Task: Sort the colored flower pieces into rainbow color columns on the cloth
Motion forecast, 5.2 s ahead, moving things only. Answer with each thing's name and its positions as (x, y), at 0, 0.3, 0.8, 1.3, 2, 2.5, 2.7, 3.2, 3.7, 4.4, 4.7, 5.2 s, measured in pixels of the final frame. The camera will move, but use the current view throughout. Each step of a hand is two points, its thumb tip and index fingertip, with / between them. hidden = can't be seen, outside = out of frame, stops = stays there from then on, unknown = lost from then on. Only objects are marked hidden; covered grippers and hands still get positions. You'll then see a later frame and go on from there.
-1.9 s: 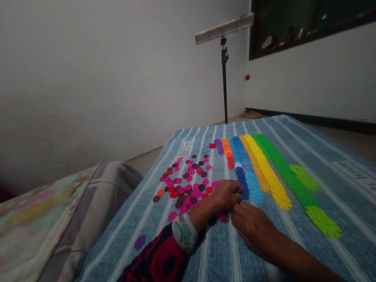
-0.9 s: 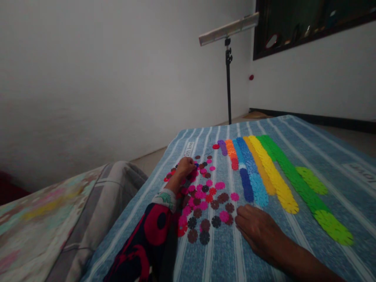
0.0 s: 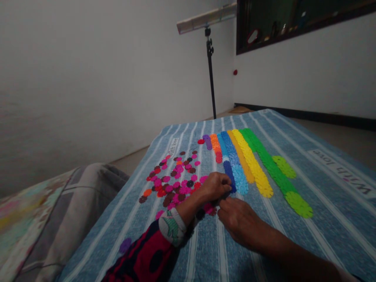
purple flower piece: (125, 245) (125, 245) (125, 245) (125, 245) (125, 245) (125, 245) (125, 245) (125, 256) (153, 210) (207, 149) stops
left hand: (230, 189)/(230, 189) (215, 185)/(217, 187) (215, 226)/(214, 227) (222, 231)/(221, 229) (213, 232)/(213, 230) unknown
right hand: (225, 214)/(223, 222) (226, 215)/(224, 223) (224, 218)/(226, 227) (224, 222)/(224, 223) (222, 219)/(221, 220) (221, 215)/(220, 220) (222, 216)/(221, 221) (221, 218)/(221, 222) (227, 223)/(218, 222) (222, 214)/(223, 221) (221, 212)/(223, 221) (223, 215)/(223, 225)

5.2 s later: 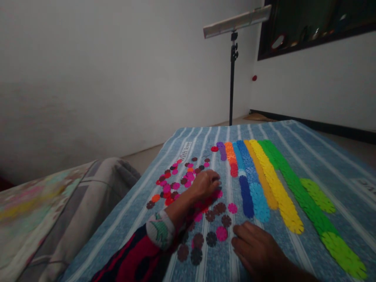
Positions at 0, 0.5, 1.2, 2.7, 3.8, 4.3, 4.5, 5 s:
left hand: (218, 183)/(219, 184) (232, 230)/(234, 224) (234, 228)/(235, 224) (202, 183)/(204, 184) (201, 200)/(201, 199) (203, 210)/(204, 209) (204, 212)/(203, 211) (210, 203)/(209, 202)
right hand: (238, 242)/(238, 254) (243, 250)/(236, 255) (244, 251)/(237, 255) (243, 250)/(235, 255) (243, 250)/(237, 254) (243, 250)/(239, 255) (242, 249)/(238, 255) (240, 247)/(241, 257)

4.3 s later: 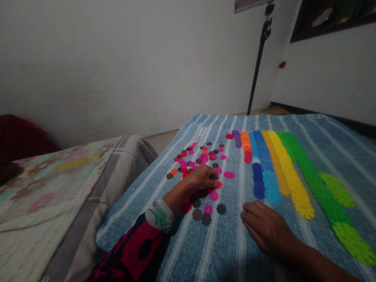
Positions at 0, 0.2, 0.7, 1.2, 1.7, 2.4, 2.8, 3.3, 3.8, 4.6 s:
red flower piece: (219, 185) (218, 184) (222, 178) (245, 157) (246, 159) (248, 162) stops
left hand: (214, 185)/(214, 185) (214, 187)/(213, 186) (220, 180)/(220, 180) (241, 161)/(243, 161) (241, 160)/(243, 157) (244, 163)/(243, 160) (237, 172)/(236, 168) (205, 193)/(207, 189) (179, 176)/(181, 177) (185, 174)/(182, 172)

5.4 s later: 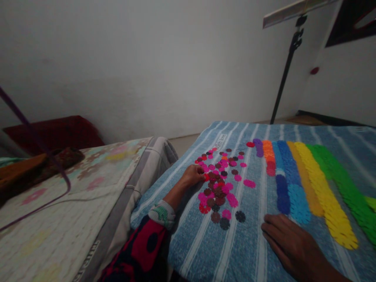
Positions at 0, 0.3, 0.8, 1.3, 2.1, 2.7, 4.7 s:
red flower piece: (206, 177) (206, 177) (204, 178) (229, 175) (271, 169) (272, 172) (272, 172)
right hand: (271, 233)/(262, 232) (271, 233)/(262, 231) (271, 232)/(262, 231) (268, 228)/(262, 233) (265, 227)/(264, 234) (270, 230)/(262, 233) (268, 224)/(263, 230)

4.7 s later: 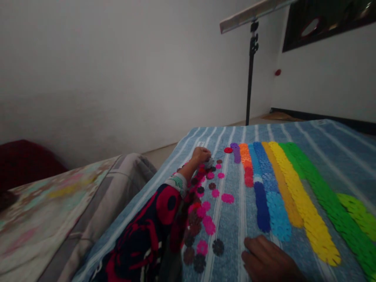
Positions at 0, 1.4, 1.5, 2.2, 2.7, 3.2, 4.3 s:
red flower piece: hidden (201, 211) (200, 208) (247, 183) (250, 187) stops
left hand: (210, 157)/(211, 157) (198, 213)/(197, 212) (198, 211)/(193, 211) (242, 185)/(241, 186) (237, 184)/(237, 186) (183, 214)/(176, 218) (177, 249)/(170, 249)
right hand: (254, 254)/(248, 265) (256, 267)/(247, 270) (255, 265)/(247, 270) (250, 262)/(248, 272) (251, 261)/(249, 273) (254, 267)/(249, 273) (256, 272)/(250, 271)

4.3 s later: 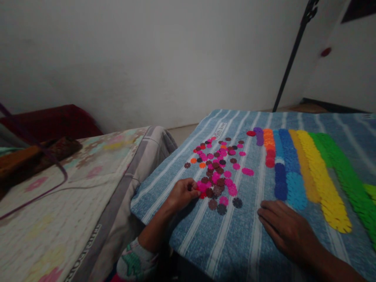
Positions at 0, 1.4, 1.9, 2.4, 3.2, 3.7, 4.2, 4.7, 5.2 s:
red flower piece: (201, 193) hidden (250, 132) stops
red flower piece: (198, 149) (198, 149) (198, 149) (198, 149) (191, 151) (201, 145) (215, 146) (233, 146) (271, 161)

